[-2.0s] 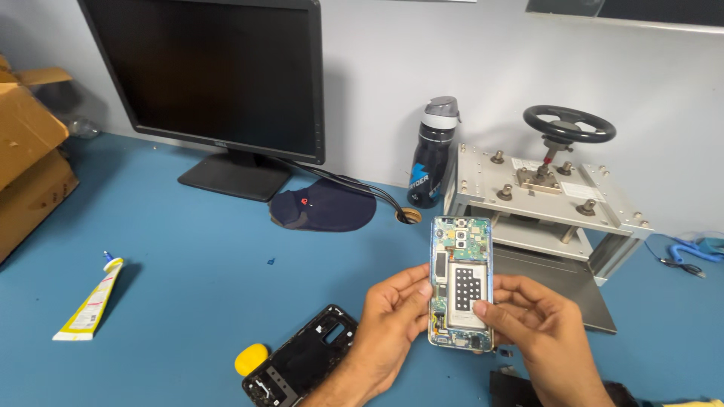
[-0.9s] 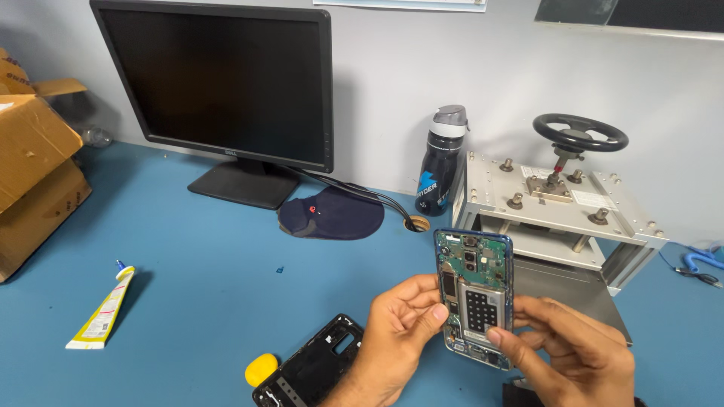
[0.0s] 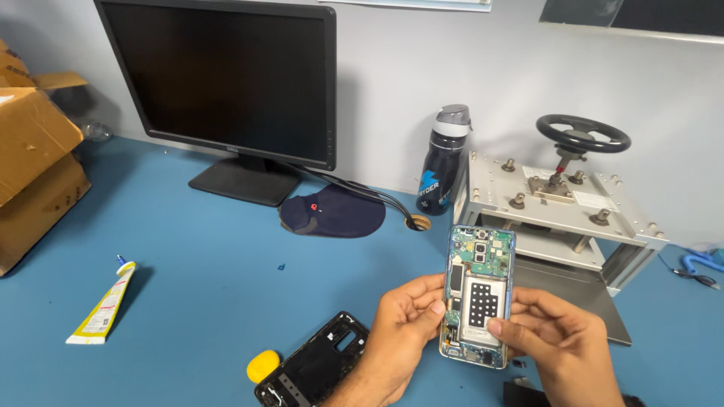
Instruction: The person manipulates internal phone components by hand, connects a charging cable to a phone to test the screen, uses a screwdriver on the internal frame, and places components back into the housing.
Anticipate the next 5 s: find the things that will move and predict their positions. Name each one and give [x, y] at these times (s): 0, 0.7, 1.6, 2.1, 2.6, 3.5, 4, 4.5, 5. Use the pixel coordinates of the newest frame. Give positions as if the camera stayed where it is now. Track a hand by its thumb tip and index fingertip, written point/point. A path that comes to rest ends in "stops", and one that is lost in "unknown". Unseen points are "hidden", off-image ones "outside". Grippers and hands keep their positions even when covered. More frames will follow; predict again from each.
opened blue smartphone: [477, 296] [513, 327] [524, 346] [521, 346] [473, 329] [466, 338] [450, 329] [454, 336] [469, 352]
left hand: [445, 303]/[459, 281] [478, 337]/[489, 310] [488, 352]/[499, 325] [488, 354]/[496, 327] [450, 317]/[448, 294] [472, 327]/[461, 284] [454, 311]/[443, 282] [456, 319]/[450, 290] [469, 344]/[468, 304]
right hand: [498, 327]/[496, 294] [519, 315]/[514, 283] [525, 315]/[527, 297] [526, 312]/[528, 293] [514, 333]/[503, 298] [527, 366]/[533, 365] [524, 363]/[528, 358] [520, 370]/[516, 352] [525, 372]/[525, 349]

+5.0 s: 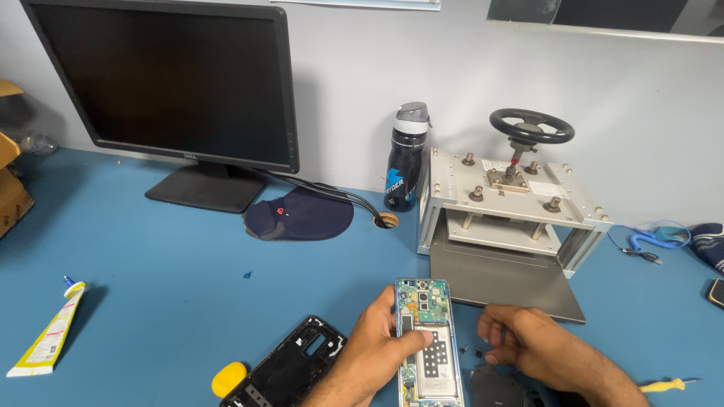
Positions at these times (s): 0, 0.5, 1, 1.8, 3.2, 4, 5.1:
opened blue smartphone: [429, 347] [429, 351] [445, 348] [445, 345] [458, 356] [390, 313] [440, 316]
tiny camera module: [478, 354] [481, 355] [492, 309] [452, 308] hidden hidden hidden
tiny sensor module: [463, 349] [463, 349] hidden hidden hidden [460, 347] [457, 300]
left hand: [429, 339]/[427, 300] [429, 343]/[430, 306] [445, 356]/[443, 303] [449, 373]/[450, 298] [440, 376]/[438, 285] [381, 299]/[362, 244] [438, 330]/[415, 264]
right hand: [484, 360]/[483, 338] [487, 362]/[487, 352] [508, 322]/[501, 308] [454, 311]/[492, 310] [473, 314]/[461, 300] [461, 353]/[459, 338] [472, 305]/[468, 291]

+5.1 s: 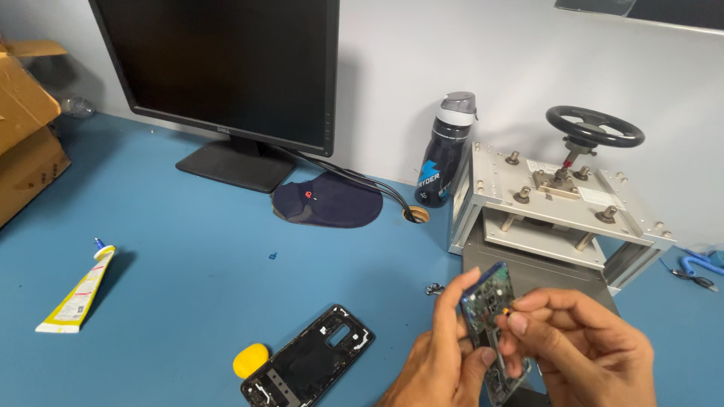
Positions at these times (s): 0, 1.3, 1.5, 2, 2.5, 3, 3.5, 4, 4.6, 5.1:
opened blue smartphone: [493, 330] [512, 327] [504, 327] [493, 338] [469, 340] [467, 341] [461, 341] [464, 327] [453, 320] [452, 320]
black wireless charging coil cover: [527, 399] [527, 399] [527, 399] [527, 399] [527, 399] [527, 399] [527, 399] [527, 399] [527, 399] outside
left hand: [489, 345]/[467, 269] [479, 360]/[503, 296] [483, 359]/[497, 290] [471, 337]/[446, 268] [407, 277]/[433, 270] [413, 279]/[434, 271] [414, 279]/[419, 264] [462, 313]/[466, 293] [446, 309]/[456, 282] [446, 307]/[454, 282]
right hand: [527, 321]/[522, 304] [509, 339]/[532, 332] [509, 323]/[548, 319] [511, 322]/[508, 321] [507, 363]/[495, 326] [505, 369]/[494, 330] [499, 359]/[487, 329] [501, 348]/[480, 343] outside outside/[550, 396]

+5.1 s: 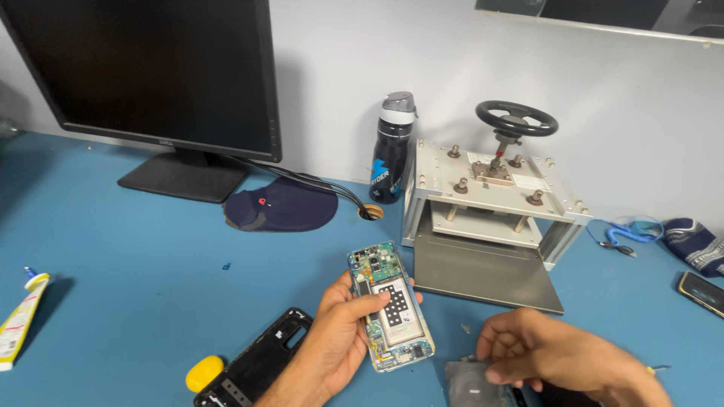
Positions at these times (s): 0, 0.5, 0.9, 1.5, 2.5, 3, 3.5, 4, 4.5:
opened blue smartphone: [390, 306] [384, 298] [393, 308] [398, 305] [397, 306] [401, 304] [398, 303] [401, 301] [406, 295]
black wireless charging coil cover: [477, 384] [470, 281] [458, 291] stops
black loudspeaker module: hidden hidden hidden hidden [428, 335] [435, 313] [411, 339] [408, 344] [415, 343]
left hand: [384, 295]/[392, 271] [383, 292]/[384, 262] [387, 299]/[384, 272] [376, 323]/[394, 266] [386, 298]/[392, 258] [380, 302]/[395, 260] [378, 312]/[397, 262] [393, 346]/[392, 258] [395, 327]/[386, 250]
right hand: [483, 375]/[485, 365] [504, 295]/[505, 301] [536, 360]/[533, 362] outside [442, 342]/[440, 333] [457, 321]/[457, 307] [430, 354]/[430, 338] [419, 353]/[415, 338] [425, 352]/[424, 338]

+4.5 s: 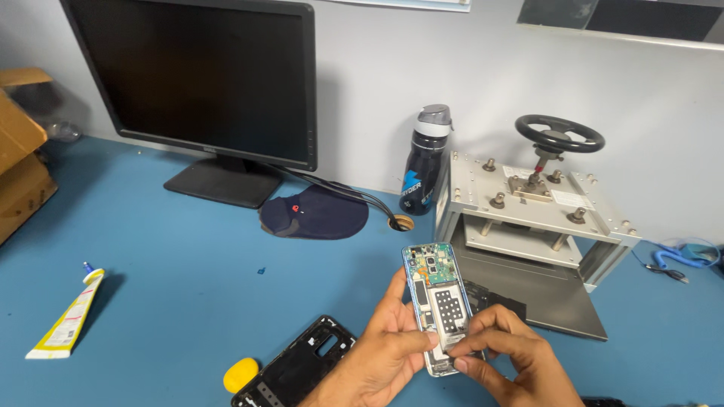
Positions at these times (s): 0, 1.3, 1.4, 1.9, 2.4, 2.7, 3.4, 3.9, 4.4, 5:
opened blue smartphone: [442, 308] [455, 294] [455, 291] [458, 290] [449, 292] [462, 294] [397, 275] [405, 276] [401, 279] [424, 293]
black loudspeaker module: [450, 357] [463, 346] [463, 345] [460, 347] [456, 350] [471, 353] hidden hidden hidden hidden
left hand: [434, 340]/[423, 261] [448, 335]/[448, 279] [448, 334]/[444, 275] [448, 334]/[444, 274] [443, 327]/[449, 288] [448, 320]/[458, 285] [392, 274]/[405, 269] [405, 277]/[414, 276] [400, 278]/[408, 281] [422, 296]/[426, 302]
right hand: [460, 368]/[459, 353] [488, 337]/[476, 331] [487, 337]/[475, 330] [474, 340]/[473, 331] [485, 340]/[470, 335] [499, 338]/[477, 336] [648, 275]/[621, 289] [697, 368]/[717, 398] [692, 393]/outside outside

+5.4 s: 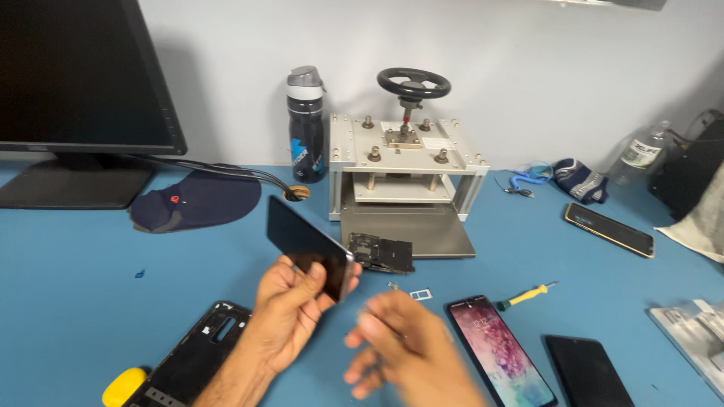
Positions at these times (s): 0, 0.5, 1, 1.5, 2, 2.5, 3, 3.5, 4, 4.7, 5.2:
opened blue smartphone: [310, 248] [291, 244] [297, 244] [301, 243] [305, 259] [311, 272] [314, 273] [316, 274] [317, 276] stops
black charging cable: hidden [365, 300] [356, 287] [370, 300] [338, 341] [345, 352] [341, 355] [339, 356] [335, 358] [339, 361] [342, 362]
left hand: [318, 264]/[322, 261] [311, 257]/[322, 252] [319, 258]/[299, 247] [324, 263]/[297, 234] [310, 274]/[297, 245] [272, 251]/[295, 278] [276, 252]/[294, 283] [279, 251]/[287, 285] [282, 252]/[289, 288] [282, 252]/[293, 288] [282, 252]/[299, 283]
right hand: [359, 319]/[358, 314] [339, 283]/[337, 279] [357, 280]/[349, 272] [357, 287]/[349, 279] [341, 299]/[336, 294] [347, 305]/[338, 291] [346, 305]/[335, 291] [344, 308]/[333, 295] [344, 317]/[331, 303] [344, 316]/[333, 304] [345, 290]/[340, 308]

